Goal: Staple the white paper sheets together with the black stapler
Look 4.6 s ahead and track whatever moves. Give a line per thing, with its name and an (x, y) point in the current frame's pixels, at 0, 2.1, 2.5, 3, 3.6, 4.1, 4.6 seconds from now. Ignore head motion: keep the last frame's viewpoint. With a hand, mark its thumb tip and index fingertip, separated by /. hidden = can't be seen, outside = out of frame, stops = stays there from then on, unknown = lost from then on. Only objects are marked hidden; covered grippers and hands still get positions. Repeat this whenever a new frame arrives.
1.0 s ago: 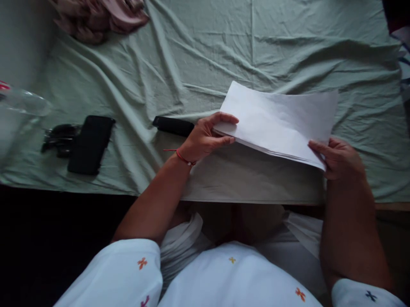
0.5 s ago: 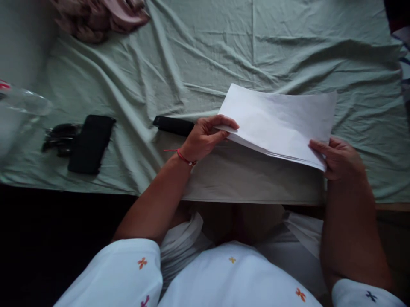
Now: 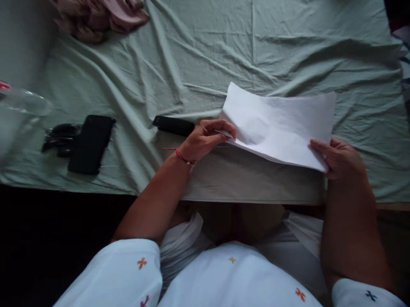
stack of white paper sheets: (279, 126) (277, 117) (270, 123) (258, 121) (252, 118) (257, 115) (256, 115)
left hand: (233, 139)/(234, 137) (227, 112)/(226, 122) (203, 102)/(200, 102) (168, 85)/(168, 92) (174, 93)/(175, 99) (183, 117)/(191, 121) (197, 121)/(195, 116)
right hand: (306, 145)/(310, 141) (300, 141)/(307, 140) (292, 143)/(298, 141) (285, 142)/(291, 141) (278, 141)/(283, 141) (277, 138)/(283, 137) (277, 139)/(283, 137)

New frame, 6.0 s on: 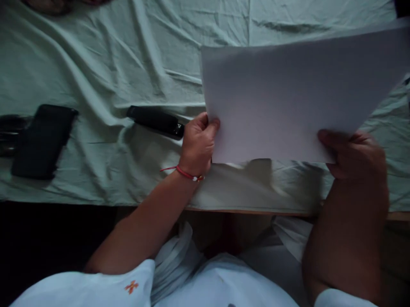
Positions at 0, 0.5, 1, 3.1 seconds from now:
stack of white paper sheets: (288, 101) (290, 100) (297, 92) (291, 55)
left hand: (223, 118)/(223, 120) (237, 111)/(230, 117) (237, 114)/(224, 123) (226, 114)/(208, 109)
right hand: (314, 133)/(325, 135) (333, 118)/(336, 114) (344, 117)/(348, 114) unknown

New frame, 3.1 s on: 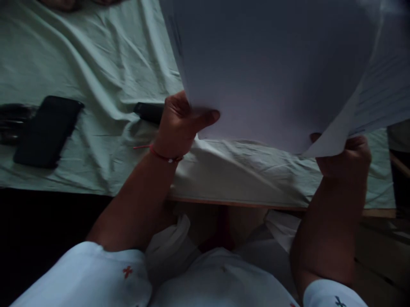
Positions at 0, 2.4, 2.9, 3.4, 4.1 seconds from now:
stack of white paper sheets: (282, 68) (277, 99) (272, 107) (274, 99) (272, 113)
left hand: (226, 114)/(210, 109) (223, 135)/(217, 115) (221, 137)/(213, 114) (223, 123)/(213, 123) (222, 113)/(220, 123)

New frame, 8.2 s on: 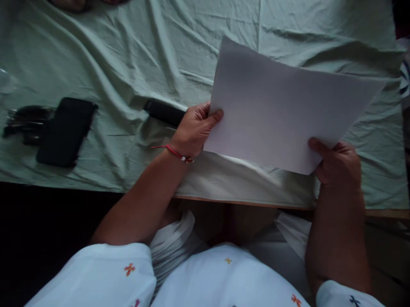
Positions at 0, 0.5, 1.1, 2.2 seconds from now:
stack of white paper sheets: (279, 113) (291, 103) (299, 100) (305, 101)
left hand: (232, 107)/(228, 111) (230, 115)/(222, 123) (236, 110)/(220, 129) (240, 119)/(225, 127)
right hand: (308, 141)/(315, 135) (324, 135)/(331, 129) (330, 133)/(338, 128) (337, 132)/(340, 132)

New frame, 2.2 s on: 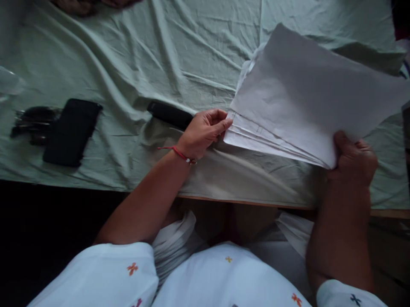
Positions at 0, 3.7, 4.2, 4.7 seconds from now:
stack of white paper sheets: (305, 102) (298, 124) (304, 136) (300, 105)
left hand: (241, 119)/(227, 127) (233, 146)/(231, 128) (236, 146)/(238, 132) (238, 123)/(233, 121)

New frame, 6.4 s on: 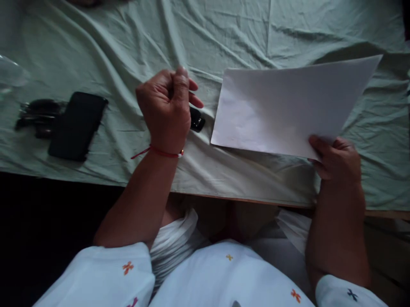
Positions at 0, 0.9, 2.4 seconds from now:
stack of white paper sheets: (281, 109) (264, 106) (313, 88)
black stapler: (183, 113) (178, 108) (173, 110)
left hand: (229, 81)/(226, 99) (197, 95)/(197, 99) (242, 132)/(242, 113)
right hand: (307, 139)/(315, 138) (289, 136)/(292, 136) (329, 131)/(336, 131)

